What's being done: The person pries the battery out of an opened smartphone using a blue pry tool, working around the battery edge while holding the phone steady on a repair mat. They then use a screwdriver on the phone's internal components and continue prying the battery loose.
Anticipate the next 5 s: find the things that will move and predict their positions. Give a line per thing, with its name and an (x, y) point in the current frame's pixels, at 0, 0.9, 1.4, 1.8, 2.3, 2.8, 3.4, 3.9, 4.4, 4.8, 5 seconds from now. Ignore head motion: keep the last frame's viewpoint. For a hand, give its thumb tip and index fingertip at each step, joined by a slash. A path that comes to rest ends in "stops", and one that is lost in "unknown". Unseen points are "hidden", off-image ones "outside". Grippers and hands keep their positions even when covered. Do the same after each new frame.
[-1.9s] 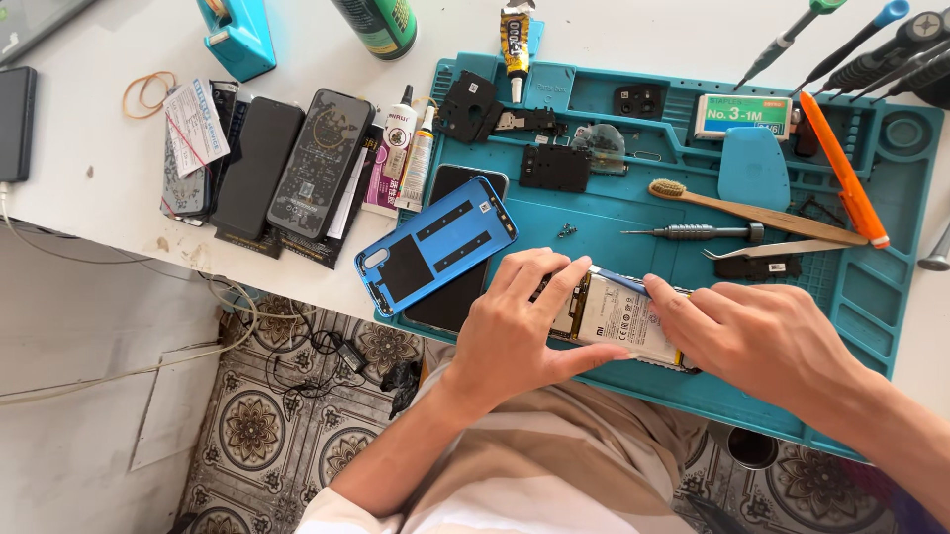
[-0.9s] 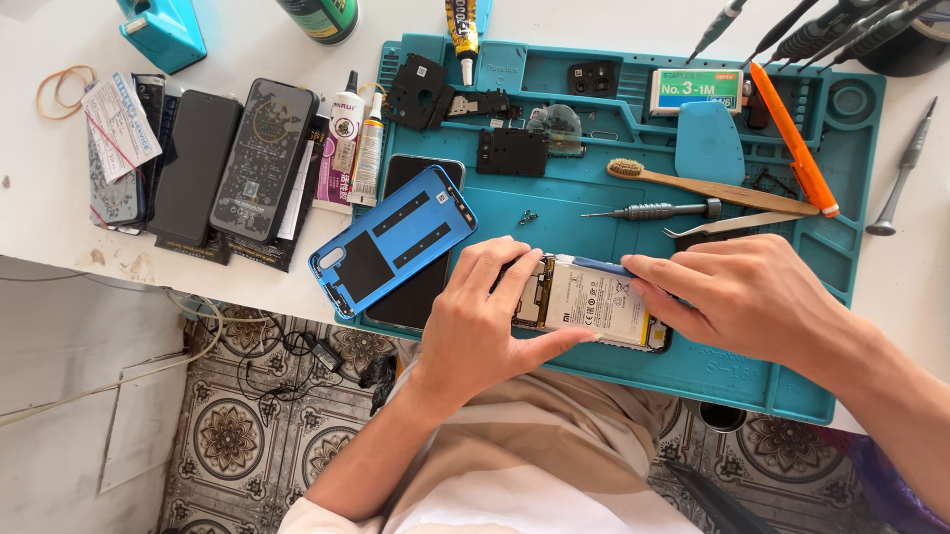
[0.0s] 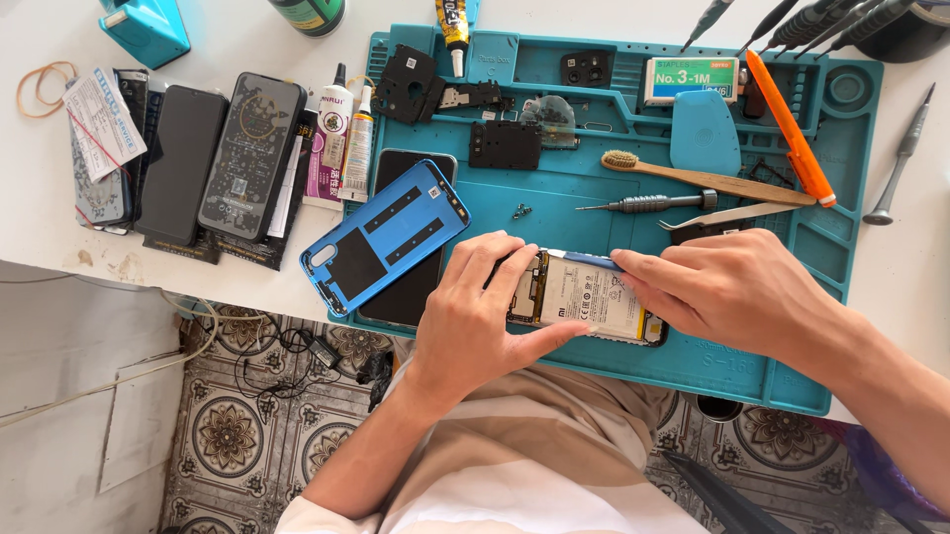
opened smartphone with exposed battery: (572, 294) (574, 292) (574, 289) (571, 283) (570, 278) (569, 273) (570, 273) (577, 266) stops
blue pry tool with white tip: (592, 260) (596, 254) (588, 260) (586, 251) (583, 244) (581, 242) (583, 241) (590, 233) stops
left hand: (581, 327)/(527, 250) (582, 323)/(533, 250) (584, 324)/(532, 248) (582, 315)/(529, 240) (579, 310)/(526, 233) (578, 304)/(530, 226) (581, 297)/(529, 234) (582, 287)/(529, 232) (584, 284)/(527, 221) stops
right hand: (636, 294)/(623, 261) (642, 291)/(629, 259) (634, 295)/(616, 259) (633, 289)/(614, 247) (630, 282)/(611, 243) (628, 282)/(608, 241) (633, 279)/(614, 238) (638, 269)/(621, 230) stops

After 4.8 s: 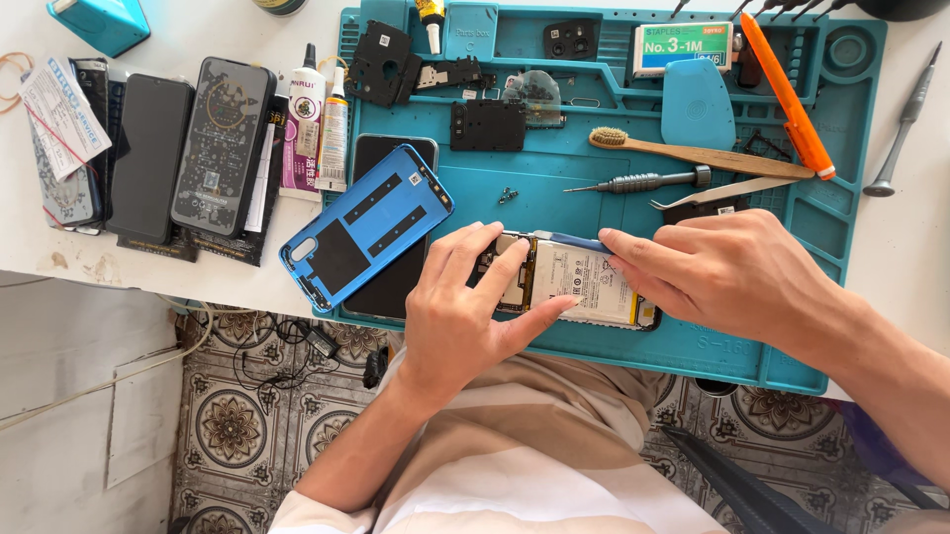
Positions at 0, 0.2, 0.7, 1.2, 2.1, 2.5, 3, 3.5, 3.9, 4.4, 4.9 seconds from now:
opened smartphone with exposed battery: (563, 279) (563, 280) (563, 279) (565, 277) (563, 277) (562, 275) (561, 276) (559, 275) (562, 271) (561, 256) (562, 247)
blue pry tool with white tip: (579, 242) (579, 241) (571, 248) (572, 243) (578, 240) (570, 240) (570, 239) (569, 240) (580, 225) (579, 211) (580, 211)
left hand: (567, 297)/(520, 243) (566, 296)/(516, 241) (570, 294)/(509, 234) (557, 282)/(517, 231) (549, 276)/(515, 233) (547, 271)/(510, 229) (546, 273)/(518, 239) (540, 269)/(515, 235) (541, 263)/(518, 229) (544, 251)/(516, 214) (546, 242)/(513, 201)
right hand: (629, 278)/(608, 238) (629, 277)/(611, 237) (621, 282)/(599, 241) (625, 279)/(599, 235) (628, 275)/(608, 235) (621, 274)/(599, 235) (619, 277)/(597, 237) (618, 276)/(598, 236) (632, 258)/(614, 224) (625, 244)/(615, 212) (623, 244)/(605, 205)

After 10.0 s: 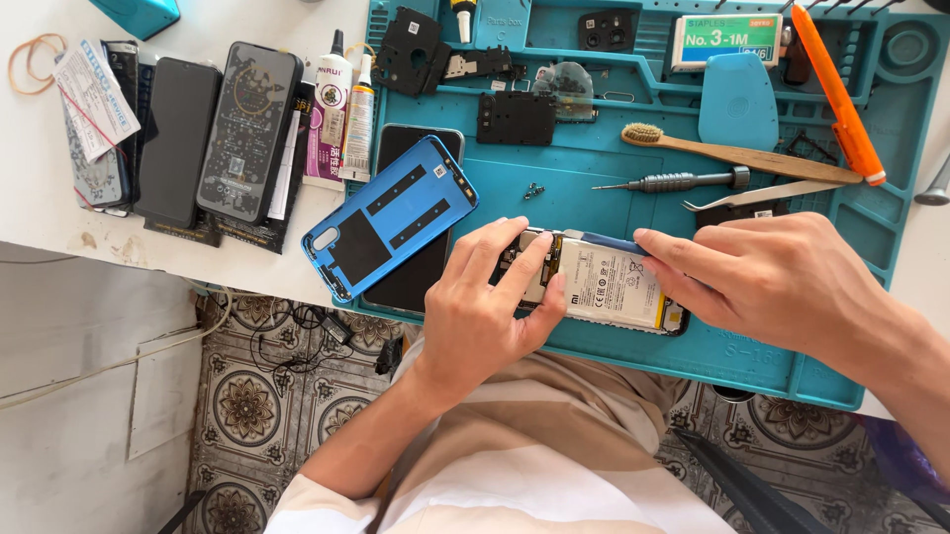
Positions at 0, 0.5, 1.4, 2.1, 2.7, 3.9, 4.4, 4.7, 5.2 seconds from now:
blue pry tool with white tip: (610, 242) (600, 246) (604, 243) (601, 245) (603, 245) (604, 250) (606, 253) (608, 256) (597, 291)
left hand: (553, 273)/(543, 238) (557, 274)/(544, 239) (555, 272)/(542, 237) (550, 274)/(537, 238) (554, 275)/(538, 241) (557, 311)/(541, 248) (559, 310)/(544, 244) (557, 314)/(544, 250) (544, 313)/(521, 262)
right hand: (660, 278)/(648, 243) (657, 287)/(630, 243) (657, 280)/(641, 247) (655, 279)/(635, 248) (655, 280)/(642, 251) (657, 285)/(644, 254) (657, 292)/(645, 258) (661, 292)/(648, 260) (598, 355)/(603, 246)

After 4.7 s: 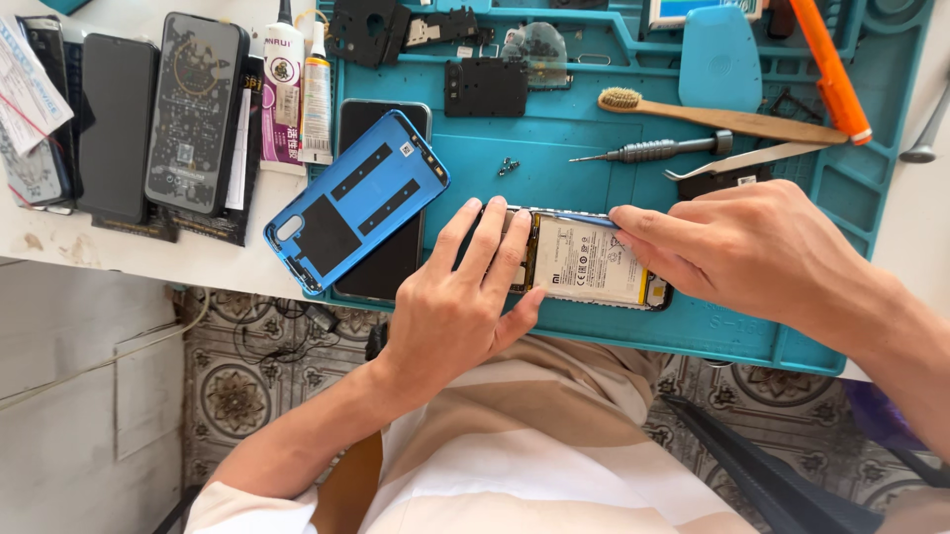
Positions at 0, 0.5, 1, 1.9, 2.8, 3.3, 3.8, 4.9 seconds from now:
opened smartphone with exposed battery: (568, 257) (560, 256) (554, 252) (569, 321) (568, 335) (569, 342) (576, 355) (588, 440)
blue pry tool with white tip: (586, 218) (576, 256) (564, 234) (611, 367) (597, 374) (596, 379) (600, 390) (618, 458)
left hand: (535, 282)/(519, 215) (521, 281)/(494, 229) (425, 339)/(342, 190) (524, 430)/(506, 226) (520, 444)/(509, 235) (524, 456)/(511, 247) (526, 456)/(510, 256) (560, 407)/(534, 361)
right hand: (642, 253)/(627, 220) (580, 321)/(580, 208) (574, 309)/(578, 202) (587, 382)/(568, 258) (581, 389)/(554, 273) (581, 394)/(557, 282) (593, 411)/(559, 294) (639, 500)/(557, 379)

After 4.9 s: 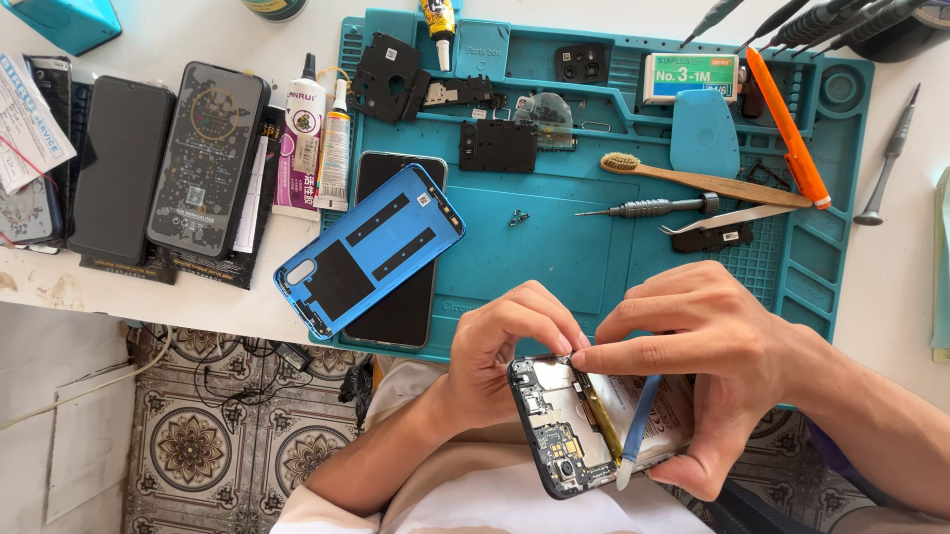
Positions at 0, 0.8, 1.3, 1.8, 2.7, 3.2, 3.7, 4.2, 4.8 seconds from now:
blue pry tool with white tip: (640, 424) (632, 418) (633, 413) (627, 414) (632, 414) (631, 414) (631, 414) (628, 414) (632, 397)
left hand: (582, 388)/(559, 346) (579, 382)/(556, 342) (579, 376)/(557, 333) (584, 376)/(558, 330) (585, 376)/(561, 330) (588, 382)/(562, 329) (587, 378)/(563, 330) (575, 367)/(563, 339) (575, 366)/(581, 342)
right hand: (659, 462)/(584, 358) (646, 458)/(581, 351) (643, 456)/(576, 333) (636, 452)/(582, 343) (637, 447)/(593, 339) (638, 440)/(593, 335) (636, 442)/(590, 335) (646, 458)/(588, 344) (666, 453)/(615, 356)

